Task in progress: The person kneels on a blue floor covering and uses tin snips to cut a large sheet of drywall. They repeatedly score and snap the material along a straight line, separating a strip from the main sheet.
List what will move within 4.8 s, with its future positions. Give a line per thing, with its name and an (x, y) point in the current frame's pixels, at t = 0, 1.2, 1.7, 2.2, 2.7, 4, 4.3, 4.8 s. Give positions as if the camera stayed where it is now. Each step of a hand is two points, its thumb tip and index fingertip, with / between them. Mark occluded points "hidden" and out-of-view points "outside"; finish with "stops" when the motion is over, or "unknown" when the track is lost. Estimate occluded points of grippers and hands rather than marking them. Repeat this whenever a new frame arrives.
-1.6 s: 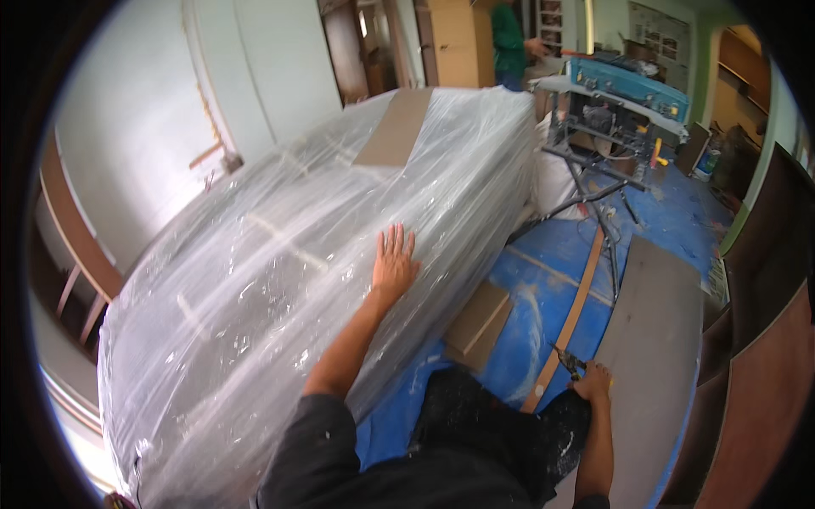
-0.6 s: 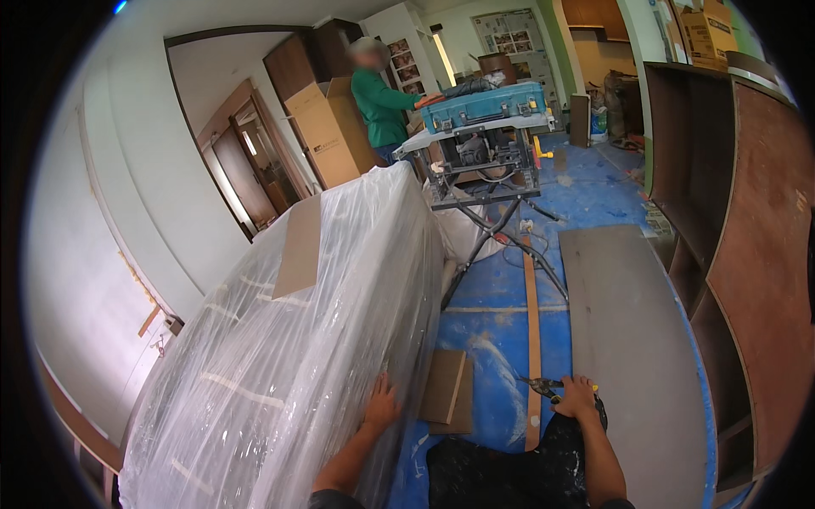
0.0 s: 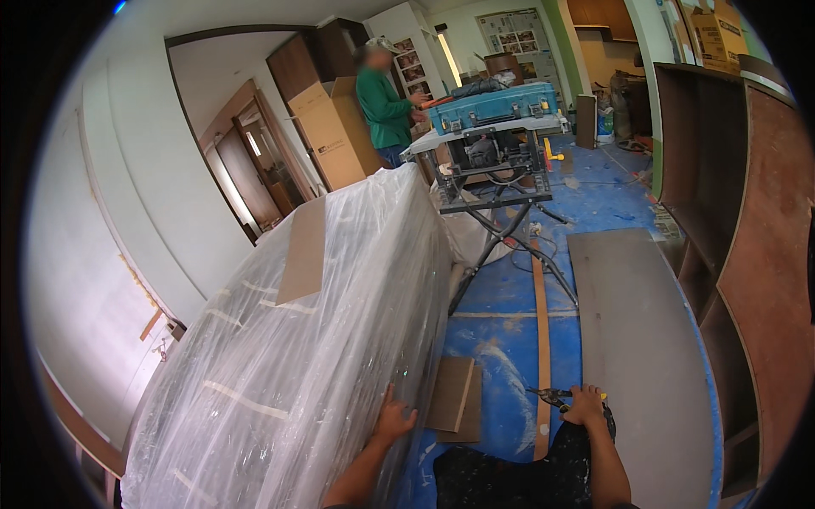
yellow and black tin snips: (556, 396) (557, 395) (552, 386) (557, 394) (569, 391) (650, 426) (641, 430) (648, 435)
left hand: (414, 413)/(407, 406) (420, 413)/(412, 408) (470, 464)/(455, 459) (493, 471)/(472, 458) (495, 471)/(480, 458) (436, 458)/(436, 452) (387, 435)/(386, 431) (380, 407)/(377, 394)
right hand: (562, 417)/(575, 393) (564, 416)/(576, 391) (552, 401)/(563, 379) (562, 412)/(574, 387) (570, 414)/(585, 389) (636, 438)/(644, 438) (628, 439)/(636, 438) (633, 445)/(643, 446)

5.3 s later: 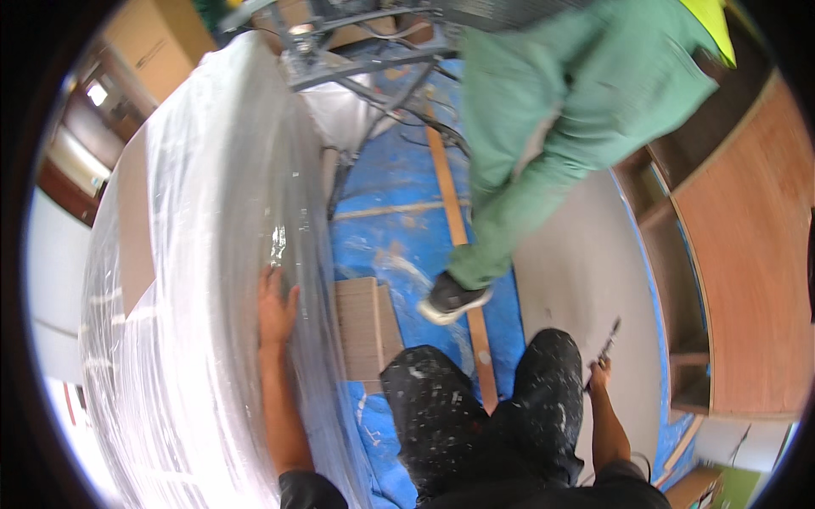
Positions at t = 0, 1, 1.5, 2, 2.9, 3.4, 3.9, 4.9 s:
yellow and black tin snips: (605, 350) (626, 310) (646, 266) (612, 306) (512, 217) (577, 288) (556, 324) (586, 334)
large grey sheet: (599, 299) (599, 299) (599, 299) (599, 299) (599, 299) (599, 299) (599, 299) (581, 272)
left hand: (293, 288)/(279, 269) (301, 287)/(296, 278) (297, 285)/(294, 278) (296, 282)/(295, 277) (305, 291)/(297, 284) (301, 295)/(295, 291) (560, 266)/(559, 260) (535, 339)/(531, 347)
right hand: (591, 365)/(602, 355) (608, 333)/(626, 315) (614, 295)/(632, 256) (580, 352)/(585, 301) (499, 231)/(509, 237) (563, 300)/(570, 302) (548, 340)/(557, 342) (576, 351)/(576, 348)

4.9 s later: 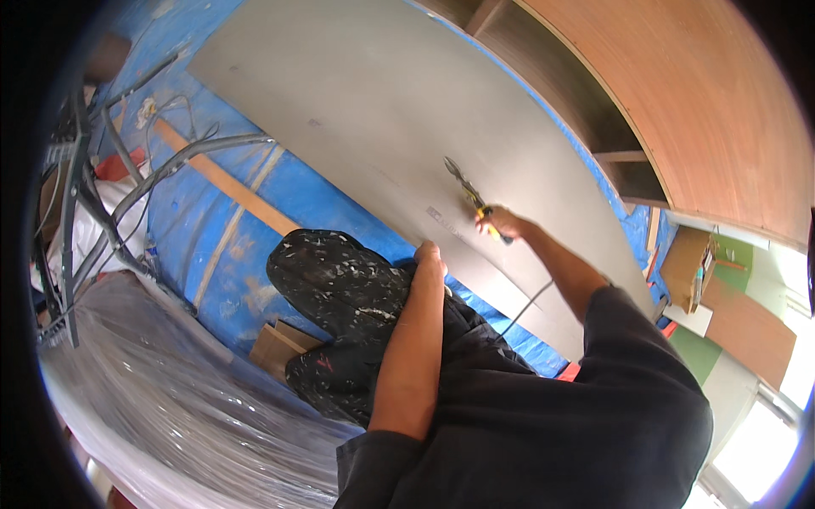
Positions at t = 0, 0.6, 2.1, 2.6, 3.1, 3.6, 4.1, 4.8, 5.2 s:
yellow and black tin snips: (478, 202) (511, 227) (525, 266) (548, 233) (509, 279) (474, 246) (483, 254) (492, 260) (480, 251)
large grey sheet: (427, 134) (436, 136) (451, 151) (449, 148) (446, 150) (442, 153) (439, 156) (436, 151) (432, 152)
left hand: (429, 239)/(433, 243) (427, 229)/(444, 235) (425, 237)/(441, 240) (433, 250)/(442, 255) (437, 260)/(443, 262) stops
right hand: (478, 229)/(477, 223) (525, 252)/(516, 247) (523, 296)/(518, 288) (553, 257)/(537, 253) (498, 298)/(486, 289) (489, 276)/(478, 271) (495, 281)/(483, 276) stops

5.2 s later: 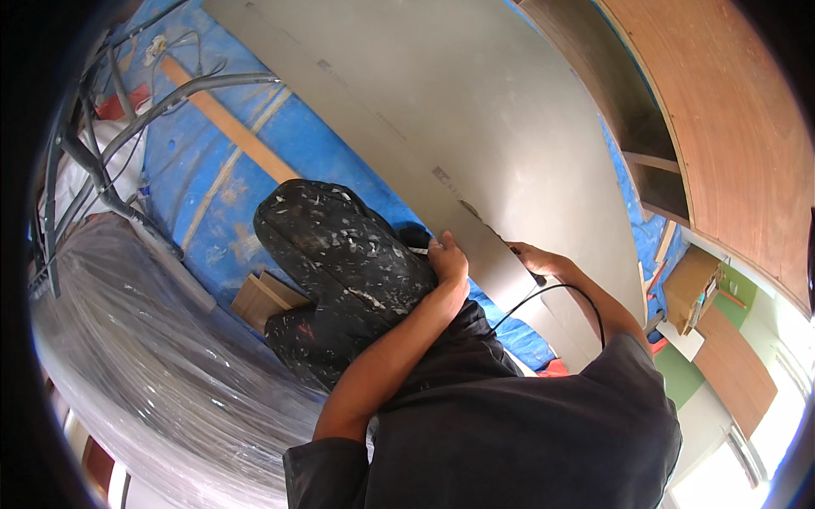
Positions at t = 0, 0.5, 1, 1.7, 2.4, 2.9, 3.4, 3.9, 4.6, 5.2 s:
yellow and black tin snips: (490, 229) (471, 213) (470, 212) (471, 213) (469, 210) (466, 209) (459, 204) (459, 203) (454, 196) (455, 196)
right hand: (501, 266)/(494, 258) (495, 254)/(489, 250) (502, 243)/(490, 238) (492, 243)/(486, 246) (489, 246)/(487, 248) (484, 247)/(485, 246) (485, 245)/(484, 244) (481, 244)/(480, 245) (477, 240)/(475, 240) (468, 232)/(468, 232)

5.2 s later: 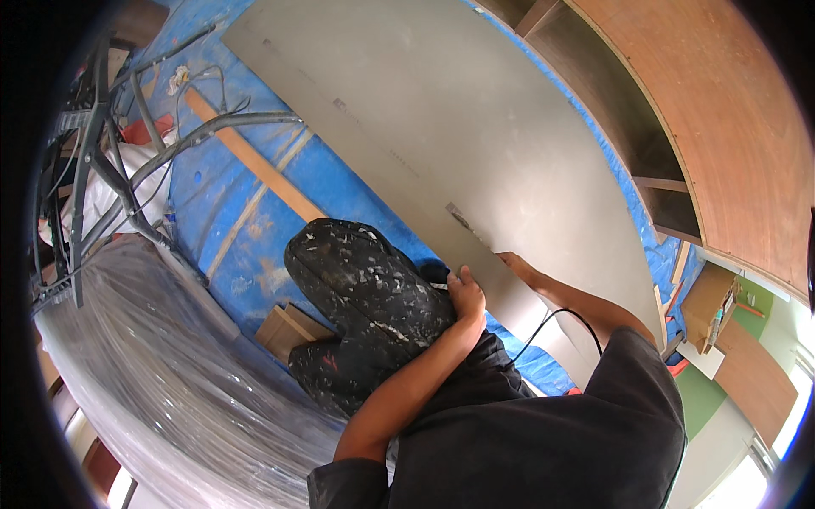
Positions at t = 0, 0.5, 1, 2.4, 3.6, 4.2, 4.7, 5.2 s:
yellow and black tin snips: (474, 233) (473, 233) (484, 242) (470, 229) (460, 223) (455, 219) (534, 237) (525, 233)
large grey sheet: (469, 143) (466, 145) (465, 145) (463, 146) (466, 145) (467, 141) (438, 116) (407, 81)
left hand: (463, 266)/(467, 265) (463, 266)/(467, 267) (463, 266)/(469, 268) (463, 266)/(467, 268) (461, 266)/(467, 268) (459, 263)/(462, 265) (472, 245)/(466, 249) (497, 214)/(496, 214)
right hand: (487, 267)/(487, 267) (488, 268)/(489, 269) (485, 266)/(489, 265) (472, 257)/(474, 254) (464, 251)/(463, 249) (464, 248)/(468, 250) (538, 255)/(538, 256) (521, 244)/(522, 245)

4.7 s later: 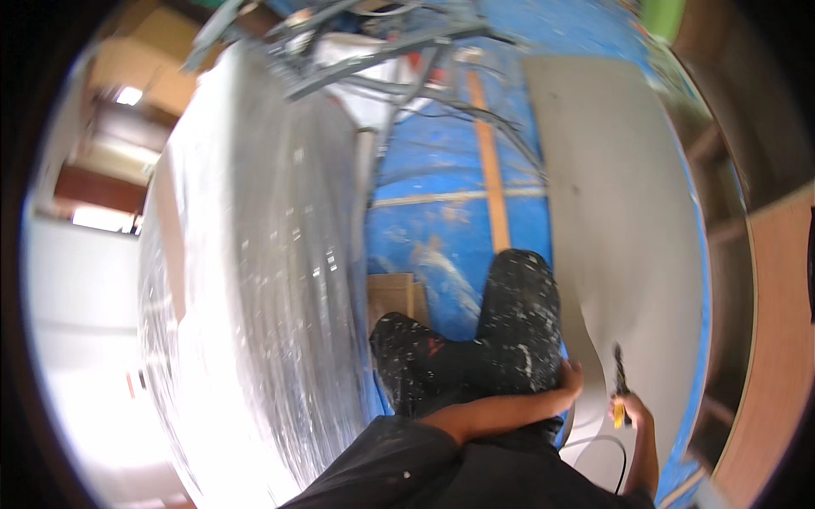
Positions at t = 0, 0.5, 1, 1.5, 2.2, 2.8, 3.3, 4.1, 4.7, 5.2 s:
yellow and black tin snips: (620, 386) (618, 377) (613, 367) (611, 380) (598, 388) (599, 376) hidden hidden hidden (610, 383)
large grey sheet: (624, 255) (628, 216) (615, 212) stops
left hand: (577, 359)/(569, 360) (617, 349)/(612, 350) (329, 274)/(309, 252) (322, 265)/(308, 248) (310, 268)/(300, 254) (311, 274)/(299, 260) (317, 273)/(307, 260) (322, 267)/(317, 260) (328, 270)/(320, 266) (449, 266)/(448, 250)
right hand: (613, 400)/(612, 401) (610, 383)/(609, 385) (602, 374)/(602, 375) (601, 386)/(603, 388) (589, 394)/(589, 394) (588, 378)/(588, 381) (513, 272)/(516, 275) (292, 176)/(300, 176) (565, 202)/(568, 209) (594, 391)/(594, 396)

